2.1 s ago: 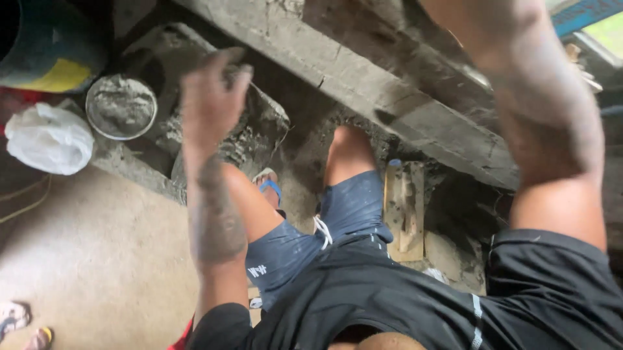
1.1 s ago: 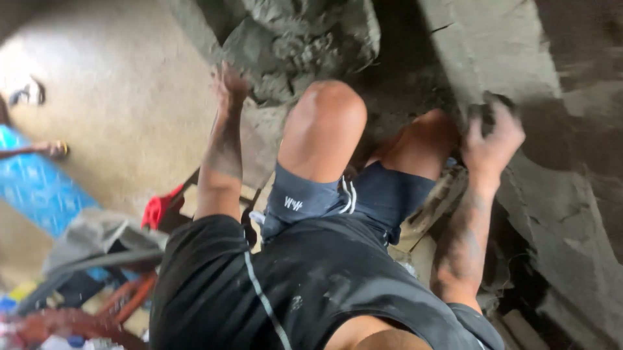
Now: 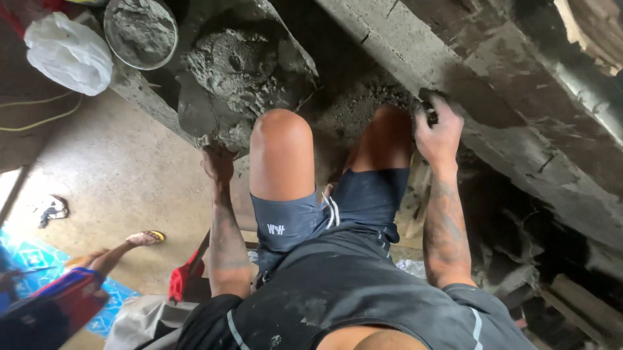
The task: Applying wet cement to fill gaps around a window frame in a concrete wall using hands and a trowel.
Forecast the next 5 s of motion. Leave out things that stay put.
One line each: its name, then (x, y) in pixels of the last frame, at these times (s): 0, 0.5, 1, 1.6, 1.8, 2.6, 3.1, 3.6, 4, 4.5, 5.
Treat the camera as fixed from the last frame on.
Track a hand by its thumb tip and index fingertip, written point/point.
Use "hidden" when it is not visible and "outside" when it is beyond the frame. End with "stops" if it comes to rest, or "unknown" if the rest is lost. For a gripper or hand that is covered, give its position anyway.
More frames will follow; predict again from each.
metal trowel with wooden handle: (202, 117) (229, 8) outside (432, 101) (441, 99) (589, 197) outside outside outside outside outside
left hand: (223, 147)/(214, 148) (211, 57)/(181, 44) outside (316, 110)/(289, 113) (326, 114)/(297, 101) (381, 145)/(342, 145) (436, 138)/(382, 168) (447, 168)/(402, 167) (460, 174)/(420, 186) (549, 199)/(515, 207) (592, 190)/(554, 178)
right hand: (419, 103)/(423, 97) (412, 98)/(408, 90) (445, 52)/(413, 36) (454, 19)/outside (453, 18)/outside (469, 28)/(464, 1) (492, 62)/(483, 38) (534, 110)/(532, 107) (564, 152)/(558, 142) (615, 224)/outside (570, 183)/(593, 199)

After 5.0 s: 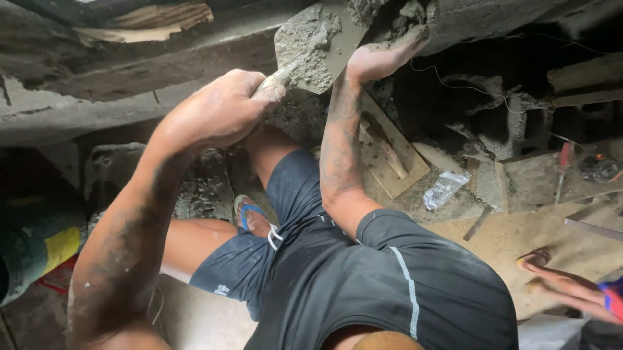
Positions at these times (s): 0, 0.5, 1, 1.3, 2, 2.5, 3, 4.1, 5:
metal trowel with wooden handle: (311, 53) (314, 58) (311, 32) (289, 75) (239, 103) (98, 254) outside outside outside
left hand: (283, 90)/(251, 113) (293, 143)/(277, 121) (276, 102)/(276, 81) (268, 147)/(258, 119) (230, 172)/(215, 153) (149, 276)/(135, 273) outside outside outside
right hand: (399, 40)/(424, 32) (417, 47)/(420, 15) (416, 61)/(408, 39) (400, 49)/(389, 42) (341, 63)/(345, 60) (197, 133)/(210, 144) (171, 204)/(186, 208) (117, 101)/(102, 102) (137, 92)/(110, 94)

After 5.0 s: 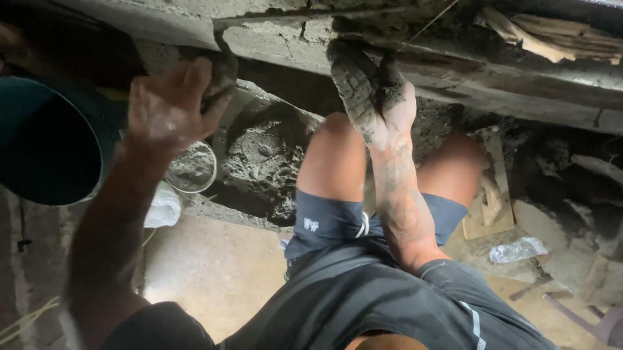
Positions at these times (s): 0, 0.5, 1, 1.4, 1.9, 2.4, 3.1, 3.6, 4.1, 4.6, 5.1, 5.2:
metal trowel with wooden handle: (248, 21) (258, 1) outside (250, 2) (272, 14) (269, 12) (257, 7) (270, 4) (272, 1) outside outside (297, 1)
left hand: (233, 83)/(207, 70) (254, 78)/(240, 58) (233, 75)/(216, 64) (234, 76)/(213, 66) (236, 81)/(215, 71) (227, 79)/(205, 52) (241, 68)/(212, 55) (240, 72)/(213, 52) (233, 75)/(204, 54) (230, 63)/(198, 43) (251, 58)/(219, 61) (256, 66)/(229, 63)
right hand: (389, 60)/(352, 46) (392, 58)/(351, 46) (392, 56)/(357, 39) (395, 57)/(358, 44) (392, 59)/(359, 43) (388, 58)/(360, 43) (390, 58)/(360, 41) (391, 57)/(364, 39) (394, 58)/(365, 39) (402, 53)/(375, 35) (398, 52)/(368, 32) (397, 51)/(369, 30)

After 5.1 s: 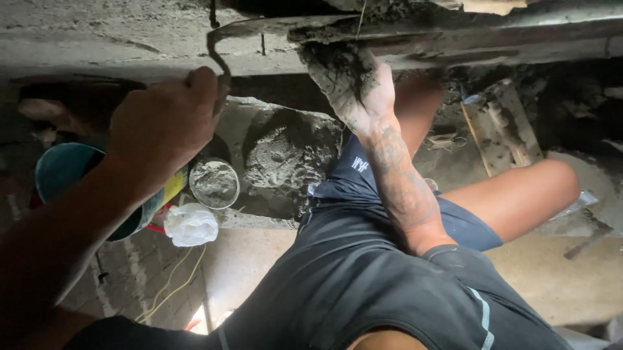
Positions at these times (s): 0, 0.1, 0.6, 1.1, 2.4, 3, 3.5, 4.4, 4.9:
metal trowel with wooden handle: (248, 26) (247, 31) (226, 39) (189, 40) (195, 43) (233, 33) (225, 34) (220, 30) (134, 34)
left hand: (221, 90)/(196, 99) (227, 95)/(205, 98) (204, 101)/(180, 113) (193, 103)/(159, 108) (201, 99)/(168, 104) (212, 119)/(189, 102) (218, 116)/(194, 106) (217, 118)/(194, 110) (176, 81)/(137, 74)
right hand: (357, 44)/(324, 33) (356, 43)/(325, 32) (359, 44)/(330, 32) (356, 42)/(327, 30) (348, 48)/(314, 42) (379, 46)/(352, 39) (379, 48)/(353, 42) (372, 48)/(354, 41) (373, 44)/(353, 35)

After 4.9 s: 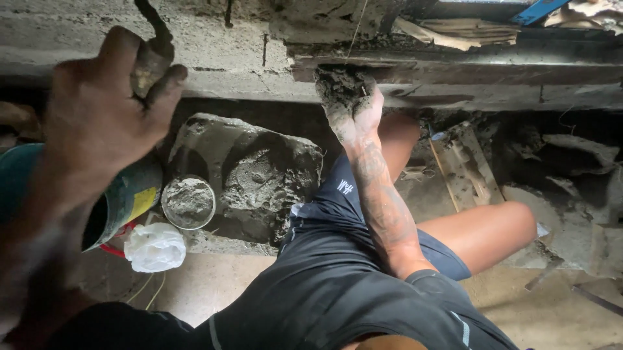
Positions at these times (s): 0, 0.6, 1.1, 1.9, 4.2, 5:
metal trowel with wooden handle: (153, 21) (171, 20) (173, 24) (164, 25) outside (108, 7)
left hand: (184, 70)/(147, 58) (179, 76)/(141, 54) (183, 80)/(145, 59) (180, 70)/(141, 44) outside/(55, 22) (131, 15)/(109, 25)

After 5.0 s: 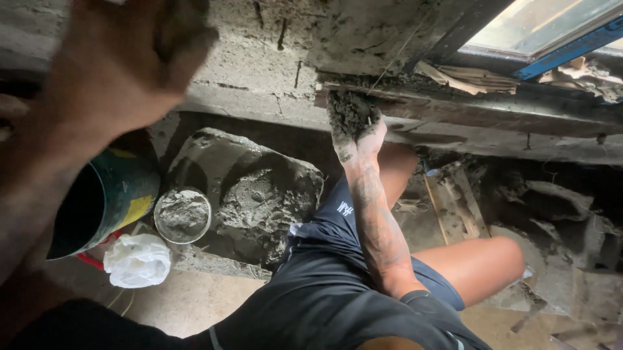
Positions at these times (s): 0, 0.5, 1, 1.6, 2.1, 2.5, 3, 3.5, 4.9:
metal trowel with wooden handle: (183, 19) (229, 23) (188, 16) (230, 28) (224, 16) (208, 15) (187, 15) (231, 34) (246, 34)
left hand: (200, 29)/(180, 35) (235, 68)/(218, 57) (213, 31)/outside (233, 67)/(212, 55) (237, 41)/(213, 31) unknown

